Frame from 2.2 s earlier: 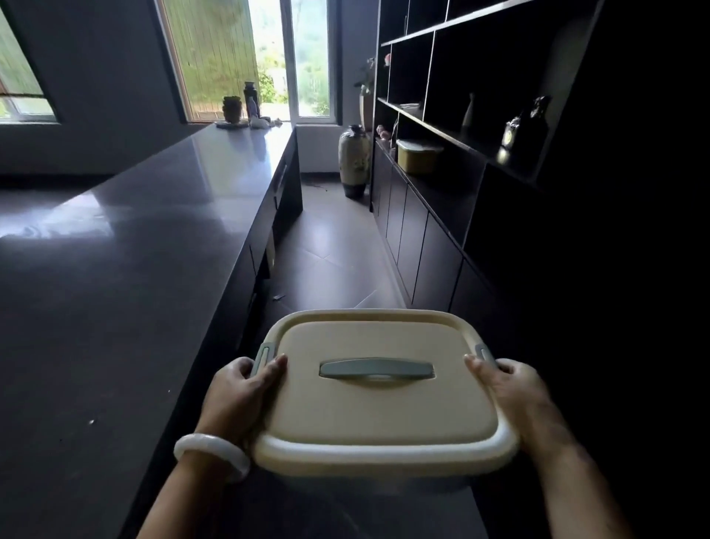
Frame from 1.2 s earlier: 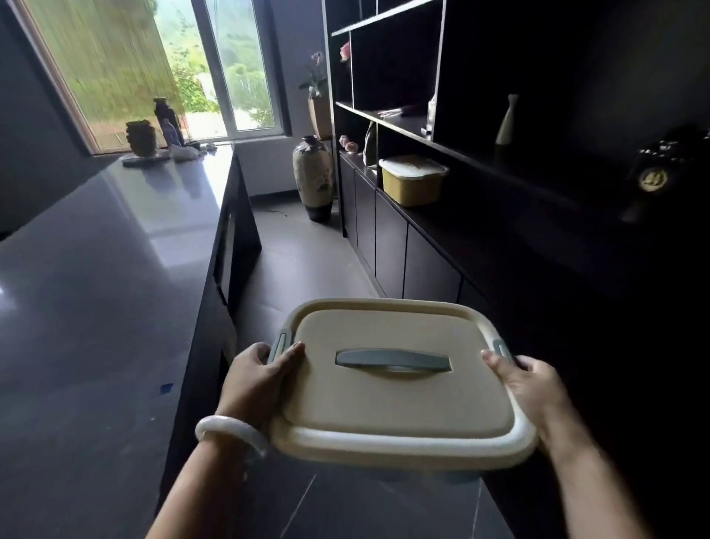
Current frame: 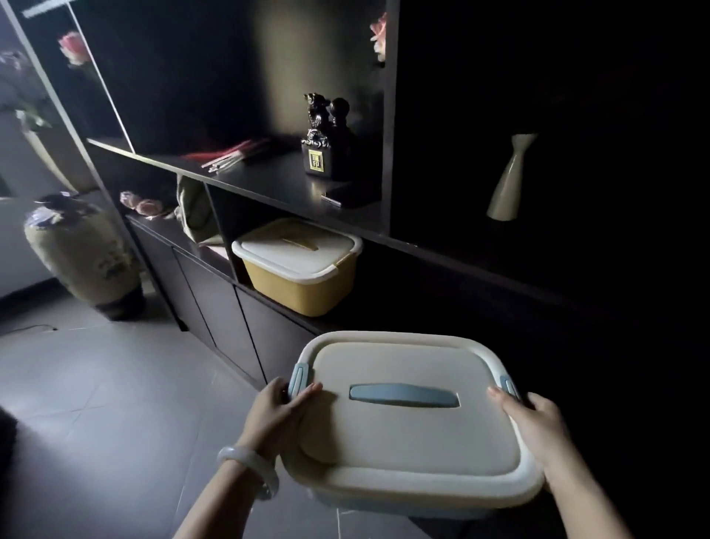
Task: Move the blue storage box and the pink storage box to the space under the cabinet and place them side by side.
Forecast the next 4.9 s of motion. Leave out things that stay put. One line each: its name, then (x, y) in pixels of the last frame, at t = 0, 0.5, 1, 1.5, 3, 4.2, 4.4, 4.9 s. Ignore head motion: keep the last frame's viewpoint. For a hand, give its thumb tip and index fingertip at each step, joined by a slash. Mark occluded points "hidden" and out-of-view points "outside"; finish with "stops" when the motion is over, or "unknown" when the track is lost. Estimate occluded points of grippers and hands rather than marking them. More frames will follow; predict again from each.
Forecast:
blue storage box with white lid: (408, 420) (400, 356) (395, 340) (389, 329) (391, 310) stops
left hand: (321, 383)/(301, 400) (341, 325)/(342, 320) (347, 312)/(346, 311) (331, 312)/(340, 314) (338, 296)/(342, 300) (350, 313)/(337, 315) stops
right hand: (491, 389)/(507, 393) (475, 359)/(484, 371) (462, 343)/(488, 359) (461, 336)/(477, 353) (451, 312)/(471, 333) stops

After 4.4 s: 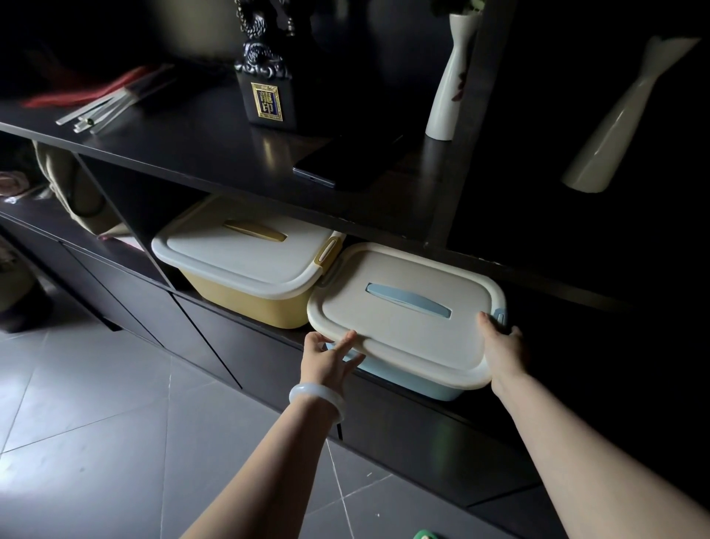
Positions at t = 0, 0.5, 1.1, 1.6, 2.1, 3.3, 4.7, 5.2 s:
left hand: (353, 332)/(334, 337) (354, 332)/(335, 333) (354, 332)/(336, 337) (408, 382)/(386, 367) outside unknown
right hand: (481, 312)/(503, 326) (482, 312)/(505, 327) (480, 316)/(504, 331) (512, 370)/(533, 379) outside unknown

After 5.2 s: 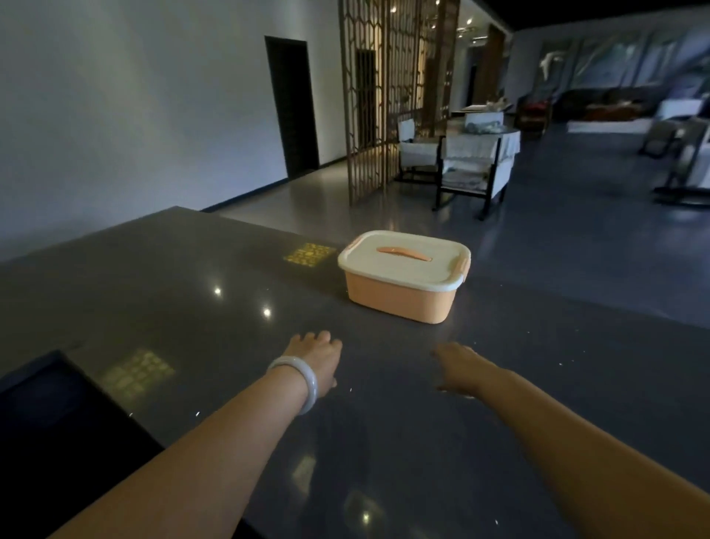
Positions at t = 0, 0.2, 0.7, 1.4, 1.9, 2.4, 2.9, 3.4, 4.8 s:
pink storage box with white lid: (404, 276) (404, 276) (407, 275) (409, 295) (437, 359) outside hidden hidden hidden
left hand: (336, 375)/(333, 347) (342, 311)/(341, 296) (357, 247)/(349, 242) (354, 249)/(349, 259) (375, 293)/(368, 302) (664, 502)/(619, 505) unknown
right hand: (434, 386)/(432, 357) (451, 330)/(457, 323) (448, 260)/(469, 266) (459, 278)/(473, 296) (512, 360)/(519, 385) outside unknown

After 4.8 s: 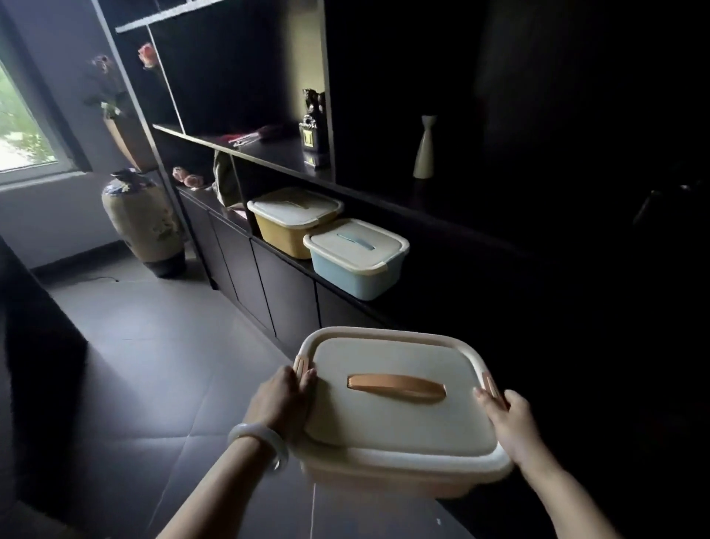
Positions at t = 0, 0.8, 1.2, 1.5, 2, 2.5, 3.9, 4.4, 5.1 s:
pink storage box with white lid: (398, 410) (444, 323) (447, 312) (448, 310) (438, 301) (435, 297) stops
left hand: (310, 365)/(298, 385) (392, 287)/(382, 297) (403, 277)/(391, 286) (401, 290)/(389, 290) (402, 309)/(390, 278) (400, 300)/(398, 268) (402, 298)/(398, 266) (401, 291)/(401, 270) (404, 300)/(407, 271)
right hand: (474, 395)/(487, 403) (506, 330)/(515, 348) (510, 323)/(516, 341) (512, 323)/(518, 341) (502, 316)/(519, 333) (500, 314)/(512, 331) (500, 309)/(516, 327) stops

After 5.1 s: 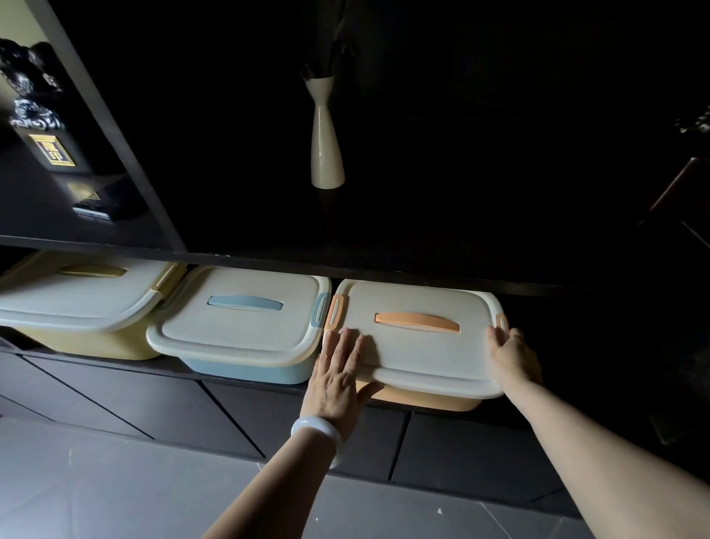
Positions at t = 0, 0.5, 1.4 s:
right hand: (492, 328)/(507, 343) (492, 330)/(508, 342) (492, 366)/(513, 369)

